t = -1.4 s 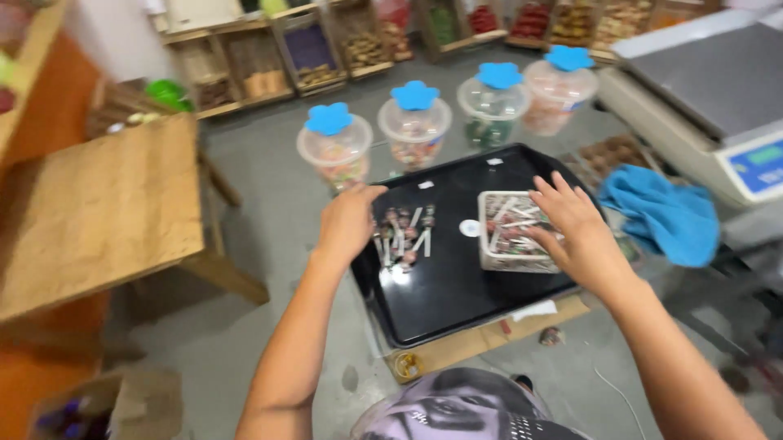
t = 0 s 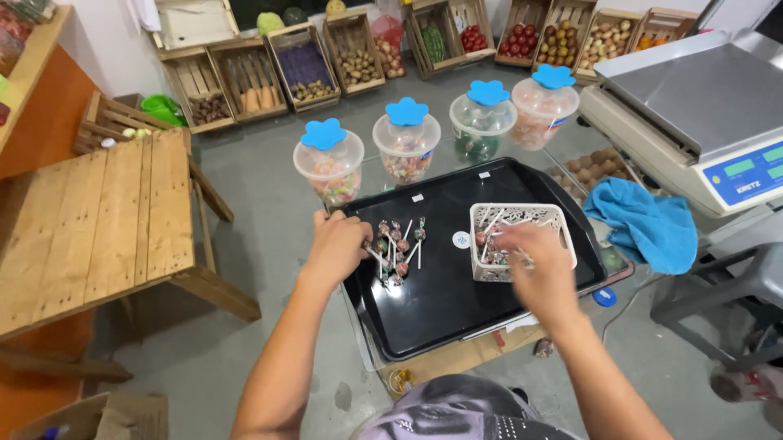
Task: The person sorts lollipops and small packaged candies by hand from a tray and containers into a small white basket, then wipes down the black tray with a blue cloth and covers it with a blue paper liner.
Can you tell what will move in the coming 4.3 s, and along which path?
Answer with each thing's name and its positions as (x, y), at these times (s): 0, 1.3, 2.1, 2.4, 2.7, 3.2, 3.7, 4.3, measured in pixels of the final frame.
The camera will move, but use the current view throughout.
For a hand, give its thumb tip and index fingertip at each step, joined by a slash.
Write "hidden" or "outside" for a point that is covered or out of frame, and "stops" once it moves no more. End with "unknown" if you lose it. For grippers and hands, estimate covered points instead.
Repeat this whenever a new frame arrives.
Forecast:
handful of wrapped lollipops: (387, 242) (387, 242) (387, 242) (387, 242) (387, 242) (387, 242) (387, 242) (411, 227)
left hand: (363, 253)/(365, 245) (500, 231)/(499, 229) (505, 247)/(502, 232) (497, 239)/(499, 224) (502, 243)/(503, 204) (507, 256)/(525, 226) (473, 226)/(495, 204) (410, 223)/(410, 208)
right hand: (511, 253)/(496, 241) (523, 238)/(522, 226) (518, 244)/(526, 233) (515, 246)/(529, 227) (505, 249)/(509, 234) (527, 232)/(523, 215) (530, 232)/(537, 207) (536, 279)/(576, 233)

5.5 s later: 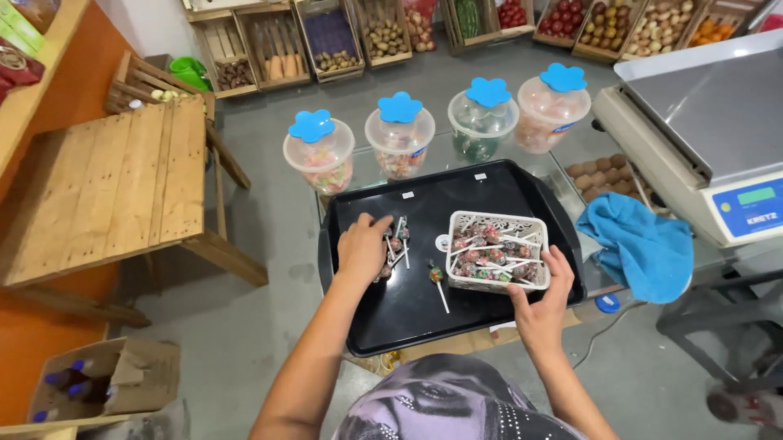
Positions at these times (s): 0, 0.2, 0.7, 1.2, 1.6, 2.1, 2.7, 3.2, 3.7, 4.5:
dark red lollipop: (404, 233) (404, 233) (404, 233) (404, 233) (404, 233) (404, 233) (404, 233) (404, 233) (404, 233) (428, 221)
pair of pink lollipops: hidden (392, 260) (392, 260) (392, 260) (392, 260) (392, 260) (392, 260) (396, 260) (455, 244) hidden
handful of wrapped lollipops: (382, 241) (383, 228) (456, 225) hidden hidden hidden hidden hidden hidden hidden
left hand: (382, 244)/(387, 221) (382, 225)/(388, 210) (440, 225)/(462, 212) (477, 289)/(478, 265) (485, 303)/(490, 255) (506, 303)/(494, 235) (398, 243)/(395, 237) (404, 279)/(400, 255) (467, 252)/(464, 243) (438, 225)/(436, 211)
right hand: (507, 284)/(545, 254) (512, 298)/(557, 263) (455, 265)/(453, 252) (489, 222)/(489, 223) (528, 226)/(524, 221) (510, 259)/(511, 249) (519, 253)/(523, 253) (482, 265)/(480, 248) (475, 255)/(462, 233) (474, 259)/(473, 243)

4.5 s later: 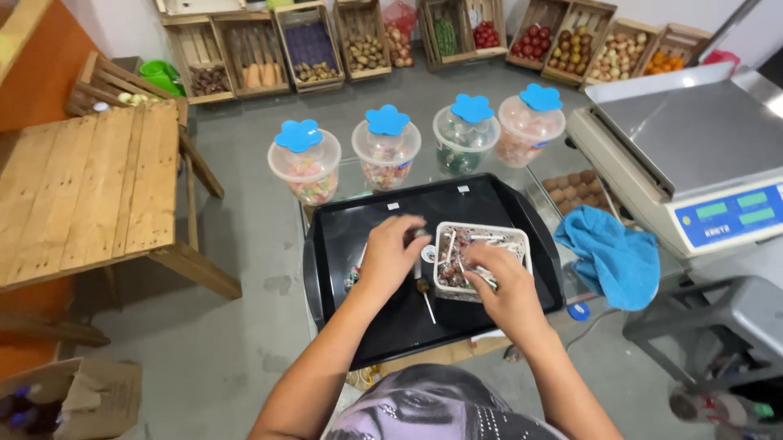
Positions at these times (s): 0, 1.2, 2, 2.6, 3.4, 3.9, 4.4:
blue cloth: (611, 254) (611, 254) (611, 254) (611, 254) (611, 254) (611, 254) (567, 175)
left hand: (426, 239)/(424, 225) (361, 257)/(356, 240) (488, 300)/(498, 243) (420, 302)/(425, 290) (498, 257)/(515, 236) (485, 298)/(482, 206) (457, 298)/(436, 213)
right hand: (463, 273)/(462, 257) (494, 262)/(479, 253) (510, 273)/(511, 267) (482, 297)/(482, 285) (537, 287)/(542, 283) (591, 258)/(621, 236) (541, 182)/(554, 169)

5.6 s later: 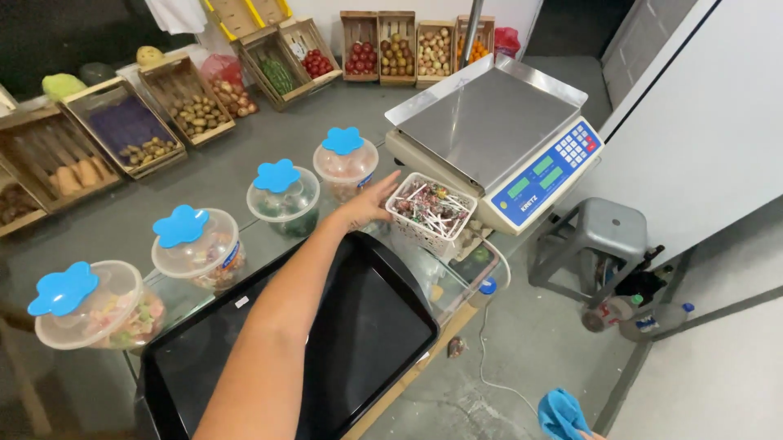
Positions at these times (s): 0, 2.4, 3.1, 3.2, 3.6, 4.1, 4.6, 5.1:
black tray: (291, 361) hidden (527, 288) (477, 271) (417, 293) (473, 308) (396, 340) (295, 390)
blue cloth: (563, 416) outside outside outside (612, 341) outside outside (437, 383)
right hand: (579, 427)/(578, 413) outside (486, 400)/(480, 353) (536, 387)/(538, 343) (601, 299)/(622, 288) (370, 411)/(356, 381) (336, 394)/(317, 369) (458, 352)/(426, 360)

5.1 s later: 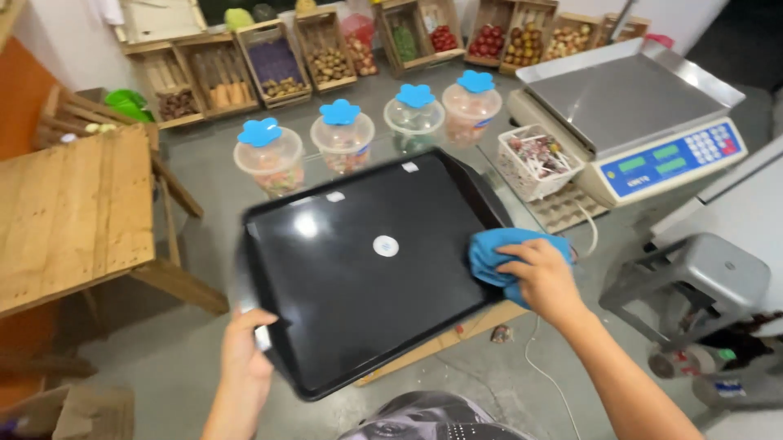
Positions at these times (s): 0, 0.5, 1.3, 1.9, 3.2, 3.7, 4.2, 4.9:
black tray: (382, 264) (402, 253) (395, 248) stops
blue cloth: (516, 260) (538, 253) (415, 243) (387, 227) (371, 196) (389, 242) stops
left hand: (275, 320)/(262, 289) (306, 292)/(296, 257) (392, 223)/(395, 219) (386, 196)/(375, 194) (266, 252)/(284, 239) (358, 253)/(347, 226) (366, 260)/(332, 224) (296, 240)/(328, 231)
right hand: (529, 273)/(499, 269) (553, 258)/(544, 233) (442, 235)/(444, 234) (425, 206)/(424, 153) (505, 210)/(486, 200) (428, 237)/(423, 210) (394, 229)/(397, 202) (474, 218)/(439, 213)

